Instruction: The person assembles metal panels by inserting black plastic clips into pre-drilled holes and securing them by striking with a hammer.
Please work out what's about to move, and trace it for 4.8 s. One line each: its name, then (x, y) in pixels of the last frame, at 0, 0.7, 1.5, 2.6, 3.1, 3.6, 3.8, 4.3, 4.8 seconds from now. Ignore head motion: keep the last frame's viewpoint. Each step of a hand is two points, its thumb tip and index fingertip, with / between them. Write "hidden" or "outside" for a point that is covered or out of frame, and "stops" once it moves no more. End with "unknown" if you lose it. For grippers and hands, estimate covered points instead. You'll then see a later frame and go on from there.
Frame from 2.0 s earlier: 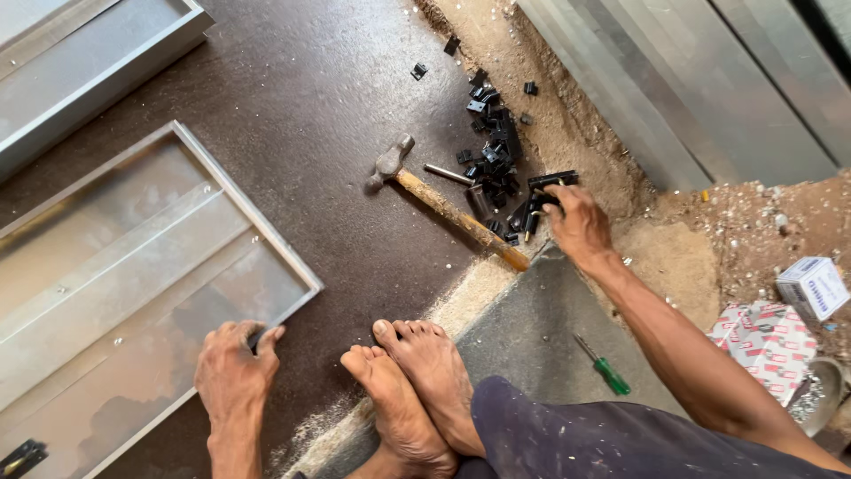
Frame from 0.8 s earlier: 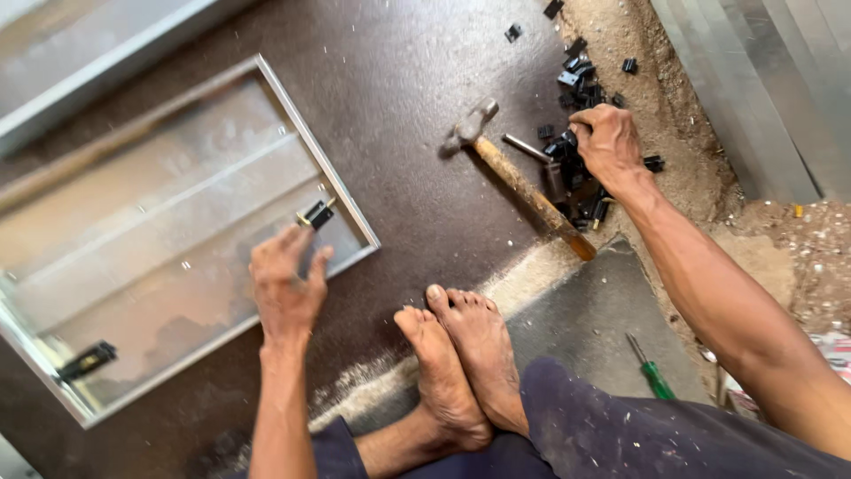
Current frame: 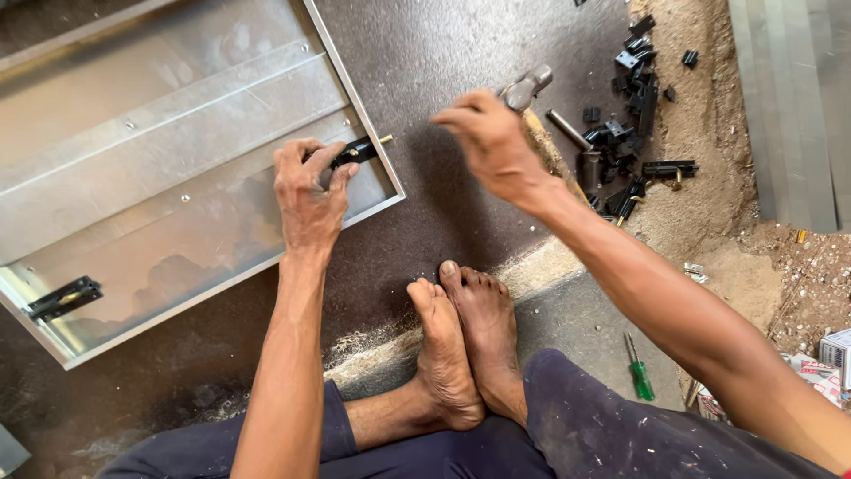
wooden-handled hammer: (548, 144) (548, 144) (547, 138) (568, 189) (557, 211) (628, 109) (458, 157) (514, 188) (677, 176)
black latch with brass pin: (355, 152) (365, 144) (370, 139) (377, 139) stops
thin steel punch: (568, 129) (568, 129) (568, 129) (568, 129) (357, 90) (377, 114) (373, 110) (364, 99) (429, 123)
left hand: (356, 165)/(344, 142) (366, 157)/(350, 140) (380, 156)/(352, 140) (465, 142)/(480, 125) (377, 96)/(376, 88) (379, 119)/(375, 101) (376, 119)/(378, 104) (376, 114)/(380, 102) (570, 173)/(596, 162)
right hand: (449, 127)/(440, 122) (388, 154)/(400, 147) (559, 209)/(565, 214) (567, 248)/(559, 268) (574, 267)/(569, 291) (613, 203)/(584, 225) (520, 214)/(536, 231) (546, 243)/(551, 269) (662, 241)/(640, 267)

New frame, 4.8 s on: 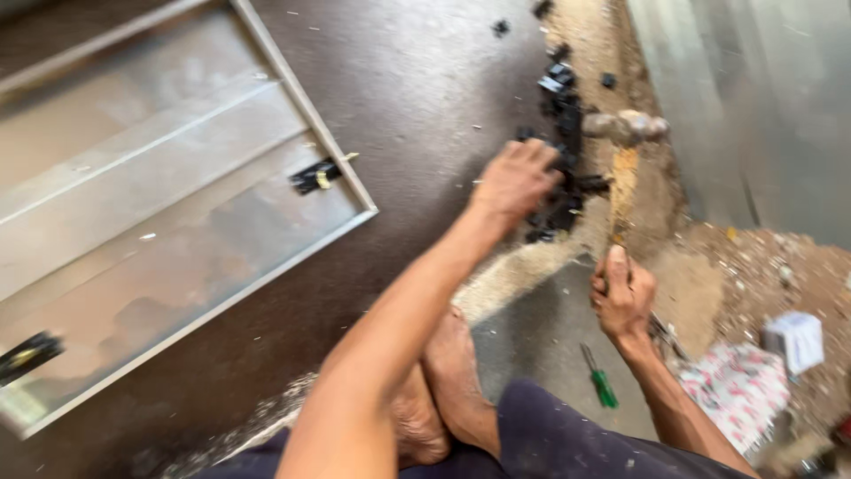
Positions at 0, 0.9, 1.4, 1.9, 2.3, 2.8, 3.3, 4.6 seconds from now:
wooden-handled hammer: (622, 186) (454, 196) (461, 178) (452, 178) (454, 209) (455, 220) stops
thin steel punch: (378, 145) (475, 173) stops
thick dark steel cylinder: (539, 189) (539, 189) (462, 174) (379, 157) (307, 143) (334, 153) (301, 167) (293, 124)
left hand: (526, 188)/(549, 176) (333, 88)/(344, 20) unknown
right hand: (615, 248)/(598, 274) (486, 243)/(489, 269) (486, 248)/(495, 274) (486, 247)/(498, 269) (489, 254)/(499, 275) (484, 261)/(492, 284) stops

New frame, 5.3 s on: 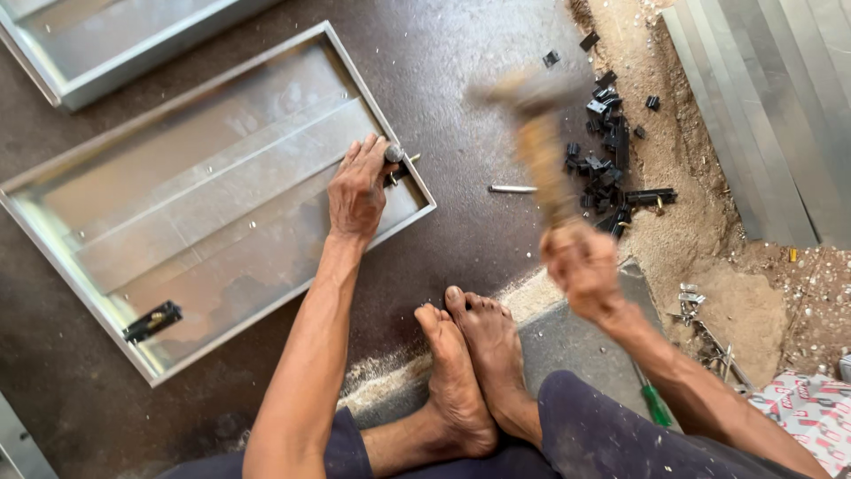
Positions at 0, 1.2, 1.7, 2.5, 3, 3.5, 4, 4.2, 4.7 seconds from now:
wooden-handled hammer: (548, 166) (557, 279) (546, 259) (546, 259) (546, 259) (546, 259) (481, 240) (436, 226) (448, 219)
black latch with brass pin: (398, 172) (380, 180) (387, 173) (388, 174) (378, 169) stops
thick dark steel cylinder: (392, 156) (521, 80) stops
left hand: (387, 159)/(390, 140) (384, 192)/(373, 179) (423, 233)/(370, 176) (384, 185)/(372, 175) (350, 224)/(331, 232) (375, 248)/(358, 244) (378, 249)/(364, 248) stops
right hand: (564, 240)/(552, 258) (585, 315)/(600, 306) (514, 135)/(522, 129) (519, 208)/(518, 203) (413, 224)/(413, 205) (546, 297)/(566, 269) (532, 285)/(534, 284) (491, 265)/(499, 279) (500, 262)/(512, 283)

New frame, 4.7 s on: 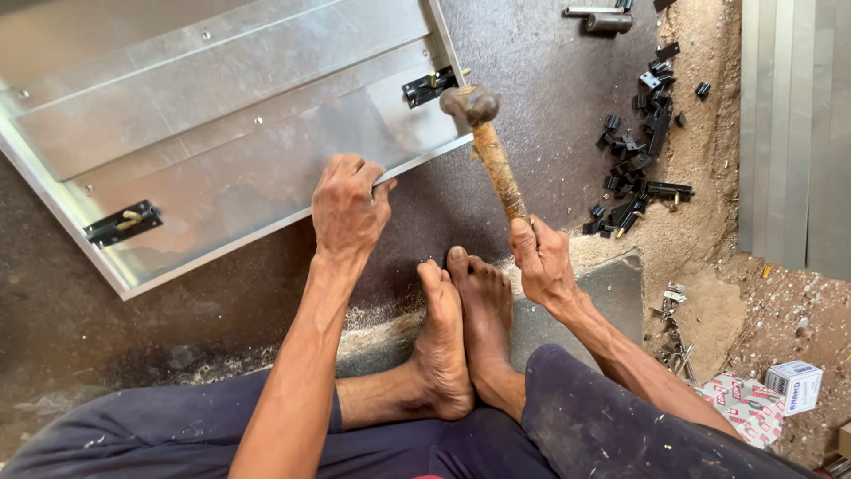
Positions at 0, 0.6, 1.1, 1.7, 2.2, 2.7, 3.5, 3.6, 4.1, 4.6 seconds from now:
wooden-handled hammer: (496, 162) (480, 151) (497, 139) (465, 151) (533, 202) (557, 222) (723, 206) (708, 215) (502, 147) (537, 130)
thin steel punch: (592, 11) (592, 11) (592, 11) (592, 11) (592, 11) (537, 38) (425, 94) (426, 94) (424, 96) (391, 55)
left hand: (392, 183)/(380, 176) (397, 177)/(376, 166) (398, 74)/(378, 64) (402, 77)/(376, 62) (518, 32)/(540, 30) (412, 1)/outside (406, 109)/(417, 84) (405, 110)/(417, 85) (403, 106)/(419, 92) (406, 90)/(370, 57)
right hand: (518, 225)/(519, 250) (510, 212)/(514, 238) (529, 208)/(516, 231) (492, 210)/(495, 239) (541, 263)/(531, 292) (563, 283)/(552, 309) (643, 286)/(590, 263) (629, 274)/(581, 268) (537, 221)/(536, 246) (558, 219)/(544, 250)

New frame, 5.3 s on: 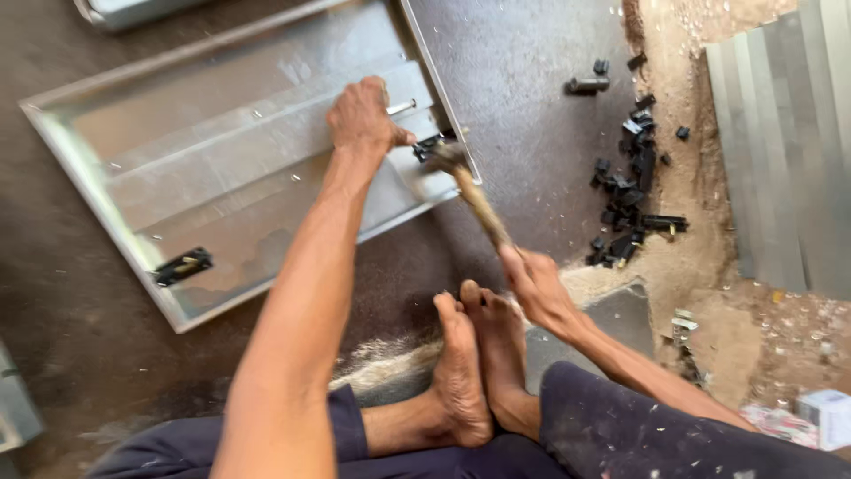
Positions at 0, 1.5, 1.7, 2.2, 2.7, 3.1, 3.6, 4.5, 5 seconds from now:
shallow rectangular metal panel: (266, 149) (259, 187) (260, 233) outside hidden outside hidden hidden hidden
shallow rectangular metal panel: hidden outside outside outside outside outside outside (226, 220) (252, 236)
wooden-handled hammer: (476, 202) (527, 281) (527, 281) (527, 281) (527, 281) (527, 281) (527, 281) (527, 276) (477, 263)
thin steel punch: (400, 108) hidden hidden hidden hidden (511, 290) stops
left hand: (413, 139)/(380, 116) (317, 283)/(337, 286) (254, 293)/(267, 285) outside outside outside (234, 22)/outside (355, 279)/(328, 284) (351, 291)/(318, 297)
right hand: (525, 249)/(522, 272) (424, 272)/(412, 256) (438, 318)/(426, 303) unknown

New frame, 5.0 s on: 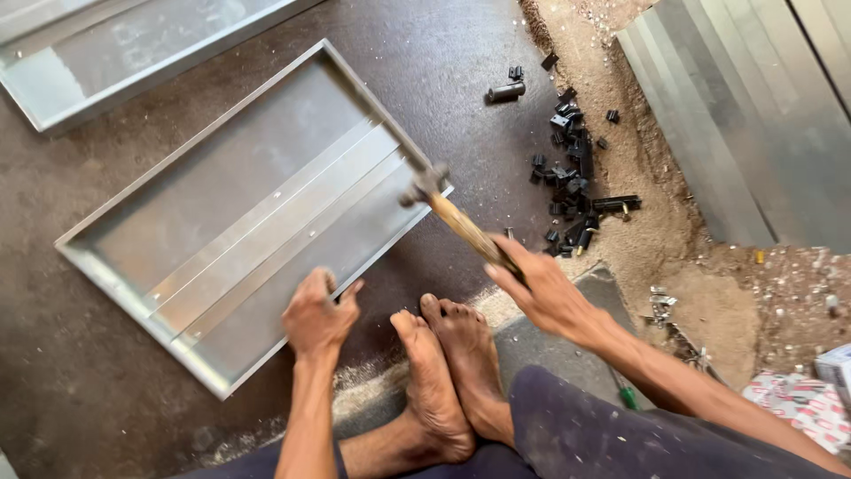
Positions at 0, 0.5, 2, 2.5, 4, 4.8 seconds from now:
shallow rectangular metal panel: (259, 220) (281, 221) (252, 237) stops
wooden-handled hammer: (465, 226) (516, 280) (516, 280) (516, 280) (516, 280) (443, 202)
black latch with brass pin: hidden hidden (347, 260) (363, 302) (366, 168) (373, 174)
left hand: (361, 282)/(331, 291) (366, 282)/(349, 285) (332, 257)/(349, 247) (357, 309)/(353, 293) (362, 181)/(352, 167) (365, 182)/(357, 177)
right hand: (496, 274)/(492, 238) (549, 263)/(567, 241) (505, 199)/(507, 204) (436, 249)/(431, 238) (412, 205)/(418, 191) (481, 249)/(489, 266)

